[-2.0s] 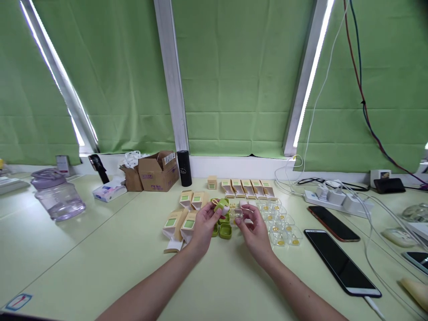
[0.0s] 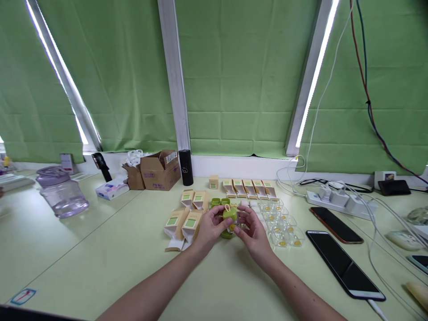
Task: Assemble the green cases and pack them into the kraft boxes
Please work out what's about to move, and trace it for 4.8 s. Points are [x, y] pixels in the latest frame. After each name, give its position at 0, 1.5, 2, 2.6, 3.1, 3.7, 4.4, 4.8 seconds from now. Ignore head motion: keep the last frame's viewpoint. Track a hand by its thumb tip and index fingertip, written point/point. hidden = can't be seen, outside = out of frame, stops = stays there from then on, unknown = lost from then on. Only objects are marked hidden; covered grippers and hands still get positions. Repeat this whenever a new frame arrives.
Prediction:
green case lid with loop: [229, 214] [237, 213] [241, 210] [240, 211] [237, 214] [240, 228] [246, 239] [246, 239]
clear case base with yellow sticker: [233, 225] [237, 219] [243, 215] [237, 216] [241, 218] [247, 231] [246, 249] [246, 249]
left hand: [234, 219]/[231, 208] [241, 225]/[233, 208] [235, 222]/[234, 211] [229, 214]/[228, 216] [239, 226]/[233, 205] [242, 241]/[245, 222] [250, 254]/[251, 232] [232, 206]/[235, 200]
right hand: [232, 227]/[238, 210] [240, 219]/[241, 208] [249, 214]/[246, 209] [247, 216]/[247, 204] [239, 224]/[247, 205] [261, 203]/[261, 191] [257, 213]/[254, 201] [258, 213]/[253, 201]

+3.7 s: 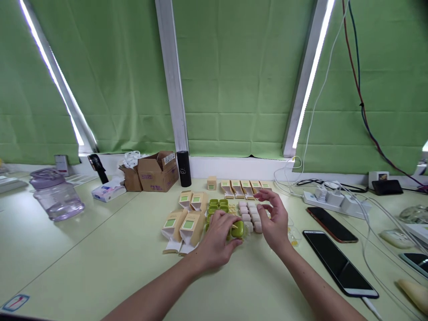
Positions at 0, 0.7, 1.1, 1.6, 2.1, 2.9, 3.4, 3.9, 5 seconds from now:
green case lid with loop: [237, 229] [244, 240] stops
clear case base with yellow sticker: [244, 232] [243, 250] stops
small kraft box with green label: [227, 187] [227, 187] [227, 187] [227, 187] [227, 185] [249, 191] [255, 194] [251, 199] [234, 214]
left hand: [240, 242]/[243, 223] [247, 254]/[248, 233] [229, 207]/[233, 202] [237, 202]/[235, 197] [231, 195]/[230, 192] [220, 235]/[232, 218] [221, 242]/[236, 228] [236, 210]/[235, 193] [223, 222]/[226, 219]
right hand: [258, 204]/[259, 192] [255, 214]/[251, 202] [255, 214]/[251, 202] [252, 217]/[247, 205] [253, 216]/[248, 205] [252, 201]/[251, 196] [255, 205]/[252, 196] [251, 211]/[249, 198] [250, 228]/[239, 221]

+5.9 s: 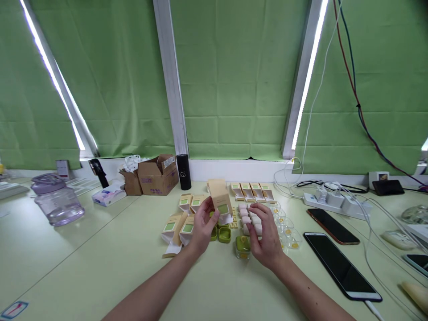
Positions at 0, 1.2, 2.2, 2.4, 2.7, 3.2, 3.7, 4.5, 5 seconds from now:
small kraft box with green label: [220, 200] [236, 205] [234, 209] [234, 209] [234, 209] [235, 210] [236, 211] [238, 209] [234, 211]
left hand: [220, 210]/[217, 198] [227, 217]/[222, 201] [232, 220]/[231, 207] [232, 219]/[232, 207] [232, 220]/[231, 208] [235, 221]/[232, 209] [235, 221]/[233, 210] [239, 236]/[234, 202] [233, 224]/[230, 205]
right hand: [251, 224]/[249, 209] [252, 218]/[241, 207] [244, 224]/[239, 208] [244, 225]/[239, 208] [243, 224]/[240, 209] [243, 222]/[240, 210] [244, 221]/[240, 211] [245, 219]/[243, 207] [245, 222]/[239, 209]

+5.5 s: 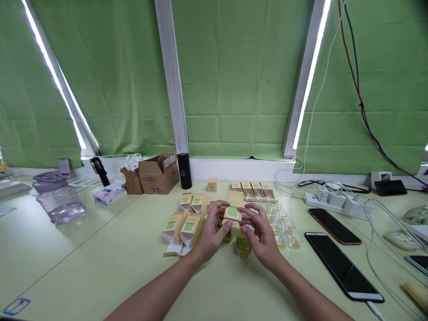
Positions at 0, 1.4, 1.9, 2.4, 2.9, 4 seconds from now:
small kraft box with green label: [233, 210] [234, 209] [234, 208] [234, 206] [239, 201] [226, 212]
right hand: [244, 225]/[239, 210] [243, 223]/[240, 210] [243, 222]/[239, 211] [242, 221]/[239, 208] [242, 225]/[240, 205] [245, 251]/[243, 241]

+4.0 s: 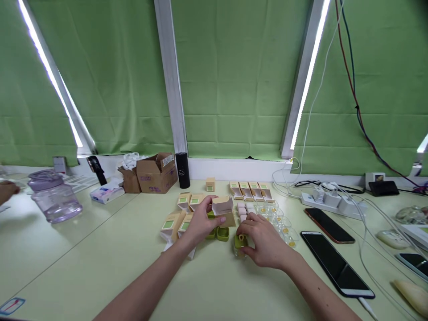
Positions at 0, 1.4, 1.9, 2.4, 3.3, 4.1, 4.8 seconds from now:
green case lid with loop: [241, 241] [247, 236] [247, 235] [246, 229] [238, 221] [235, 234] [232, 242]
clear case base with yellow sticker: [239, 251] [246, 245] [246, 245] [246, 238] [232, 226] [232, 244] [230, 251]
small kraft box with green label: [224, 211] [232, 250] [230, 250] [231, 250] [231, 253] stops
left hand: [229, 218]/[222, 201] [227, 251]/[233, 246] [222, 238]/[226, 221] [221, 247]/[225, 219] [226, 245]/[226, 218] stops
right hand: [243, 250]/[241, 240] [251, 245]/[246, 236] [251, 246]/[247, 236] [252, 236]/[245, 226] [243, 229]/[236, 215] [243, 241]/[232, 228] [240, 249]/[234, 244]

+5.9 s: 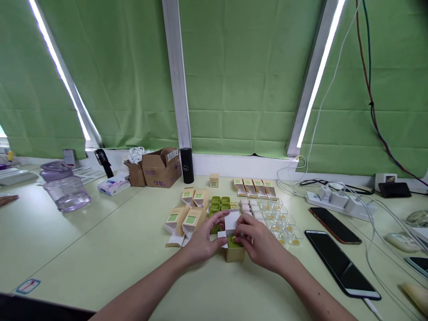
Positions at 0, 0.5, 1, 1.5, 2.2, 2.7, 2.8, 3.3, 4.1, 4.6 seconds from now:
left hand: [231, 239]/[230, 213] [229, 233]/[230, 214] [225, 229]/[230, 214] [229, 232]/[228, 216] [233, 234]/[229, 217] [233, 235]/[228, 217] [232, 235]/[228, 217] [233, 236]/[228, 217] [232, 235]/[227, 218] [232, 236]/[229, 233]
right hand: [240, 237]/[237, 243] [248, 221]/[242, 223] [250, 227]/[243, 217] [248, 229]/[243, 212] [252, 236]/[244, 212] [247, 236]/[242, 212] [244, 235]/[241, 213] [239, 234]/[241, 211] [237, 234]/[239, 212] [238, 236]/[236, 218]

